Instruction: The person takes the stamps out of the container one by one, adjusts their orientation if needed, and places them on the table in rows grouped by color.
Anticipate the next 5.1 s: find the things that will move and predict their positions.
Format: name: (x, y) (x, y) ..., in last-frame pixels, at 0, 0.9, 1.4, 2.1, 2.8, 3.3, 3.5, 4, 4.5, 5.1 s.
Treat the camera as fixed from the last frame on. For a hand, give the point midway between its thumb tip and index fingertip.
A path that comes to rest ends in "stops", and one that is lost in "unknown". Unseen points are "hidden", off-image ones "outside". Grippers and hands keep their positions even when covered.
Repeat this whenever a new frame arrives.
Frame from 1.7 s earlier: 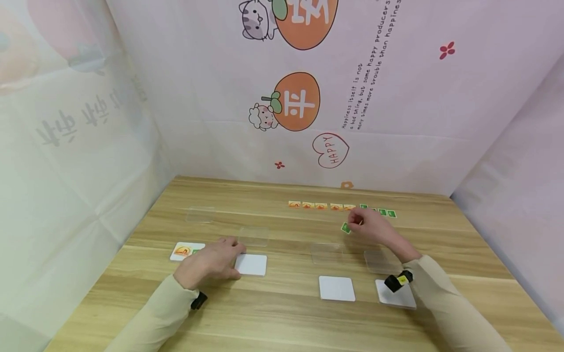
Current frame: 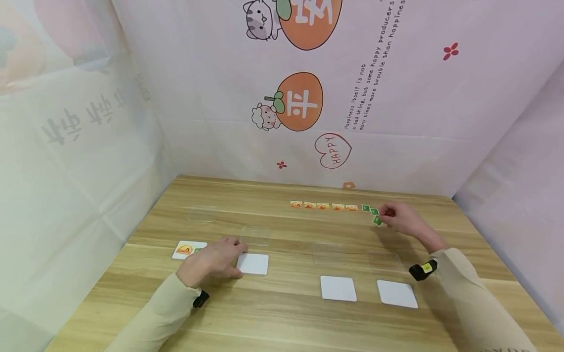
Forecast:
green postage stamp: (378, 220) (388, 217) (394, 215) (401, 216) (404, 217) (404, 217) (404, 216) (403, 217) (403, 216) hidden
right hand: (385, 218) (397, 215) (401, 214) (409, 215) (412, 216) (413, 215) (413, 215) (410, 215) (410, 214) (406, 211)

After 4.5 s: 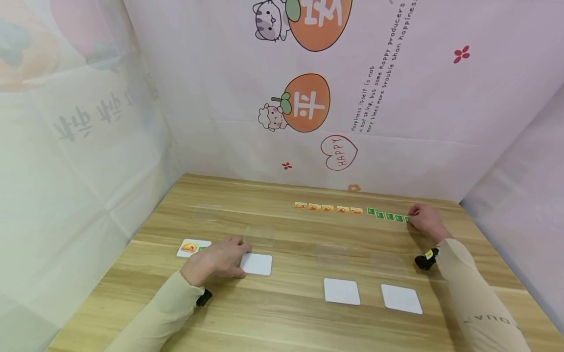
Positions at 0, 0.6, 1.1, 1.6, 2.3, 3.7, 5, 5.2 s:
left hand: (255, 264) (255, 264) (255, 264) (248, 256) (237, 247) (210, 242) (194, 248) (195, 250)
right hand: (416, 218) (412, 214) (405, 211) (393, 210) (375, 211) (328, 211) (278, 228) (270, 231)

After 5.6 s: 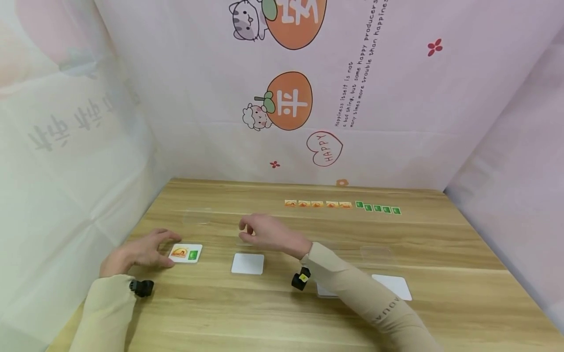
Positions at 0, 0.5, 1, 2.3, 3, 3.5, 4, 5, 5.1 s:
right hand: (245, 234) (235, 238) (226, 240) (198, 248) (190, 251) (191, 250) (191, 253) stops

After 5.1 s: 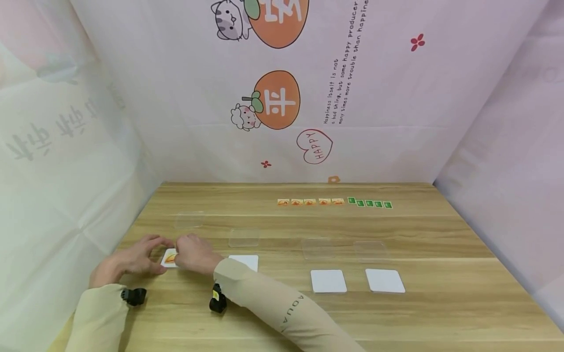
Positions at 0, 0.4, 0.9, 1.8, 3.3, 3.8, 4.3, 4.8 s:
orange and yellow postage stamp: (172, 258) (170, 261) (170, 260) (179, 243) (199, 234) (208, 228) (215, 227) (226, 220)
right hand: (186, 259) (182, 260) (182, 257) (191, 245) (210, 233) (219, 229) (226, 226) (235, 219)

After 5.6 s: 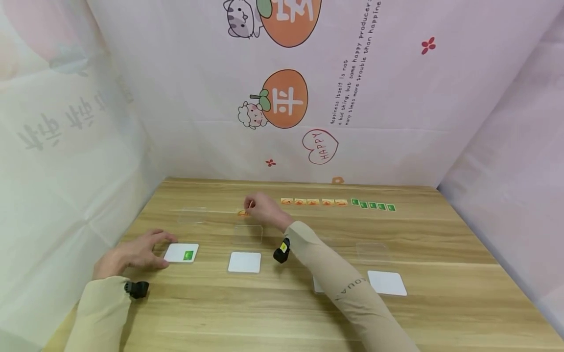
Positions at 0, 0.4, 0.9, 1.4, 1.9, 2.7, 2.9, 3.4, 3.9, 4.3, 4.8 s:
orange and yellow postage stamp: (242, 212) (247, 209) (252, 205) (257, 204) (261, 203) (266, 202) (268, 202) stops
right hand: (252, 211) (255, 209) (262, 206) (266, 204) (270, 203) (276, 201) (277, 200) (280, 199) stops

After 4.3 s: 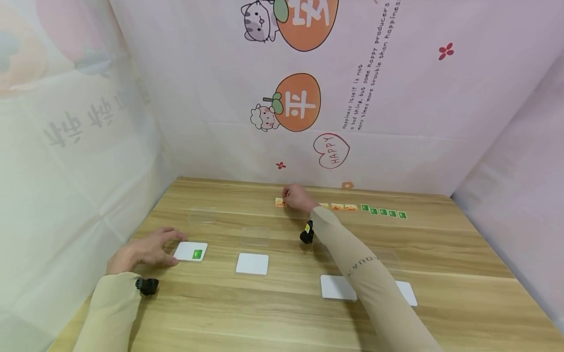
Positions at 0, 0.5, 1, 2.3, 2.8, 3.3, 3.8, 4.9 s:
right hand: (290, 201) (291, 201) (291, 201) (278, 202) (274, 202) (269, 205) (262, 208) (241, 217)

